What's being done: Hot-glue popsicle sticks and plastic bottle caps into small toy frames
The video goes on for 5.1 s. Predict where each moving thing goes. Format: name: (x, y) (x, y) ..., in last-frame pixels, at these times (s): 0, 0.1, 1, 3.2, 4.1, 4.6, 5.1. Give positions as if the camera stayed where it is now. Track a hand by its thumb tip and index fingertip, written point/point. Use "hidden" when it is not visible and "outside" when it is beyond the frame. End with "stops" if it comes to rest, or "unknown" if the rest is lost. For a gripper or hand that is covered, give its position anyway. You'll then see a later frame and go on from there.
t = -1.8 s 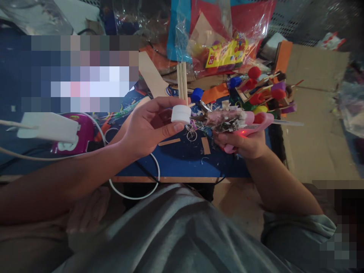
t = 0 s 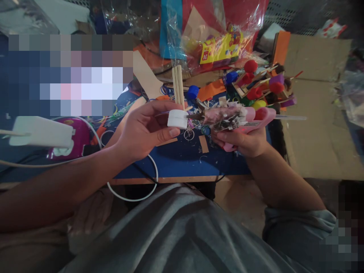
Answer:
pink hot glue gun: (236, 120) (236, 120) (236, 123) (237, 121) hidden hidden (249, 109)
popsicle stick frame with white bottle cap: (179, 113) (179, 113) (177, 112) (179, 113) (180, 112) (179, 112) (185, 120)
left hand: (180, 139)/(178, 110) (180, 139)/(178, 111) (178, 137)/(178, 107) (179, 137)/(178, 109) (180, 135)/(179, 109) (181, 134)/(179, 107) (184, 143)/(185, 118)

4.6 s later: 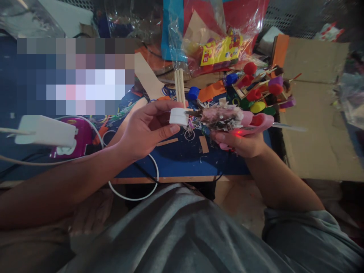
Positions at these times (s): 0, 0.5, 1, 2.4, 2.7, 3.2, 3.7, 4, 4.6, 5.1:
pink hot glue gun: hidden (248, 109) (233, 108) (258, 102) (256, 103) (256, 104) (255, 106) (254, 106) stops
popsicle stick frame with white bottle cap: (180, 112) (185, 120) (189, 130) (188, 122) (188, 123) (188, 124) stops
left hand: (182, 133)/(181, 108) (185, 142)/(186, 118) (188, 154)/(189, 130) (185, 138)/(183, 119) (188, 136)/(183, 120) (190, 135)/(182, 120) (191, 134)/(182, 122) (191, 133)/(183, 123) (195, 134)/(182, 127) (193, 138)/(183, 126)

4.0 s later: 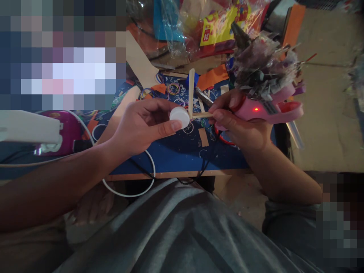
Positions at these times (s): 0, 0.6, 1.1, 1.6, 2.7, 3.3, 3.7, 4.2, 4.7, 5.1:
pink hot glue gun: (263, 92) (261, 91) (260, 92) (259, 92) (277, 74) stops
popsicle stick frame with white bottle cap: (185, 117) (185, 117) (186, 117) (186, 118) (208, 88) (209, 87) (209, 88) (209, 89) stops
left hand: (188, 126)/(180, 114) (193, 127)/(178, 119) (190, 132)/(180, 118) (192, 129)/(178, 120) (177, 108)/(170, 95) (179, 116)/(167, 105) (181, 108)/(172, 100) (180, 117)/(169, 102) (180, 117)/(170, 103) (169, 97)/(166, 101)
right hand: (210, 112)/(226, 110) (210, 111)/(224, 112) (208, 112)/(223, 111) (208, 114)/(225, 112) (227, 86)/(244, 88) (232, 83)/(245, 86) (230, 83)/(244, 86) stops

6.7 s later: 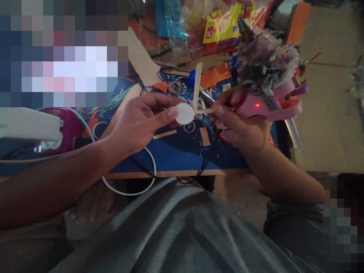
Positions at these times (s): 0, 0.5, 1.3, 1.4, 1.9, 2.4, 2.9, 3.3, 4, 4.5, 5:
pink hot glue gun: (265, 89) (262, 88) (262, 87) (262, 88) (264, 87) (254, 77) (247, 77) (255, 74) (254, 76) (263, 77) (260, 89)
popsicle stick frame with white bottle cap: (191, 112) (190, 112) (190, 112) (190, 112) (189, 110) (184, 103) (185, 104) (187, 108) (190, 112) (191, 115) (185, 124)
left hand: (188, 109)/(181, 105) (186, 110)/(182, 105) (186, 110)/(182, 105) (186, 110)/(182, 105) (186, 112)/(180, 102) (179, 103)/(174, 96) (180, 105)/(174, 96) (184, 111)/(175, 101) (189, 126)/(180, 107) (186, 134)/(185, 107) (186, 150)/(189, 113)
right hand: (212, 108)/(227, 106) (211, 107)/(227, 108) (210, 107)/(227, 108) (210, 107)/(227, 107) (213, 105)/(227, 105) (234, 84)/(228, 89) (223, 92)/(215, 97) (240, 79)/(220, 97) (211, 105)/(222, 100) (215, 113)/(223, 103) (207, 127)/(217, 111)

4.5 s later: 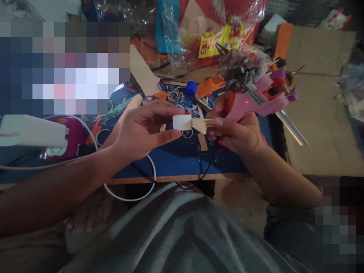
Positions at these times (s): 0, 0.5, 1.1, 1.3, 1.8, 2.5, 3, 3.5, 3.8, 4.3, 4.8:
pink hot glue gun: (249, 91) (248, 101) (239, 105) (233, 107) (230, 110) (228, 112) stops
popsicle stick frame with white bottle cap: (188, 123) (183, 131) (178, 132) (175, 130) (175, 132) stops
left hand: (184, 140)/(183, 115) (185, 155)/(187, 122) (189, 145)/(186, 124) (184, 141)/(189, 124) (181, 145)/(182, 126) (182, 148)/(182, 132) (184, 148)/(182, 130) (184, 151)/(183, 130) (183, 149)/(184, 130) (185, 149)/(182, 130) (187, 151)/(183, 131)
right hand: (209, 122)/(218, 111) (203, 133)/(213, 118) (197, 136)/(205, 126) (194, 138)/(201, 129) (190, 146)/(200, 132) (188, 150)/(200, 134) (187, 149)/(199, 134) (188, 146)/(199, 135) (187, 147)/(199, 136) (187, 144)/(198, 136) (188, 143)/(198, 136)

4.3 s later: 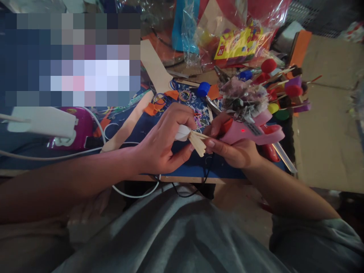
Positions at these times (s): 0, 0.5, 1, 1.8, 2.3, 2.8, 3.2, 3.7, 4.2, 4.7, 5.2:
pink hot glue gun: (247, 118) (246, 118) (247, 118) (256, 101) stops
popsicle stick frame with white bottle cap: (188, 134) (188, 135) (188, 134) (198, 117) (196, 115) (197, 117) stops
left hand: (196, 150)/(198, 131) (198, 152)/(199, 132) (196, 150)/(199, 129) (194, 129)/(188, 110) (195, 122)/(183, 108) (197, 128)/(184, 111) (196, 129)/(186, 112) (199, 128)/(186, 112) (198, 128)/(187, 113) (199, 128)/(186, 113) (200, 130)/(187, 113)
right hand: (200, 146)/(211, 138) (201, 145)/(210, 138) (201, 147)/(210, 138) (227, 117)/(226, 119) (229, 113)/(226, 119) (224, 118)/(225, 117) (224, 120)/(226, 117) (219, 120)/(224, 117) (223, 119)/(224, 117) stops

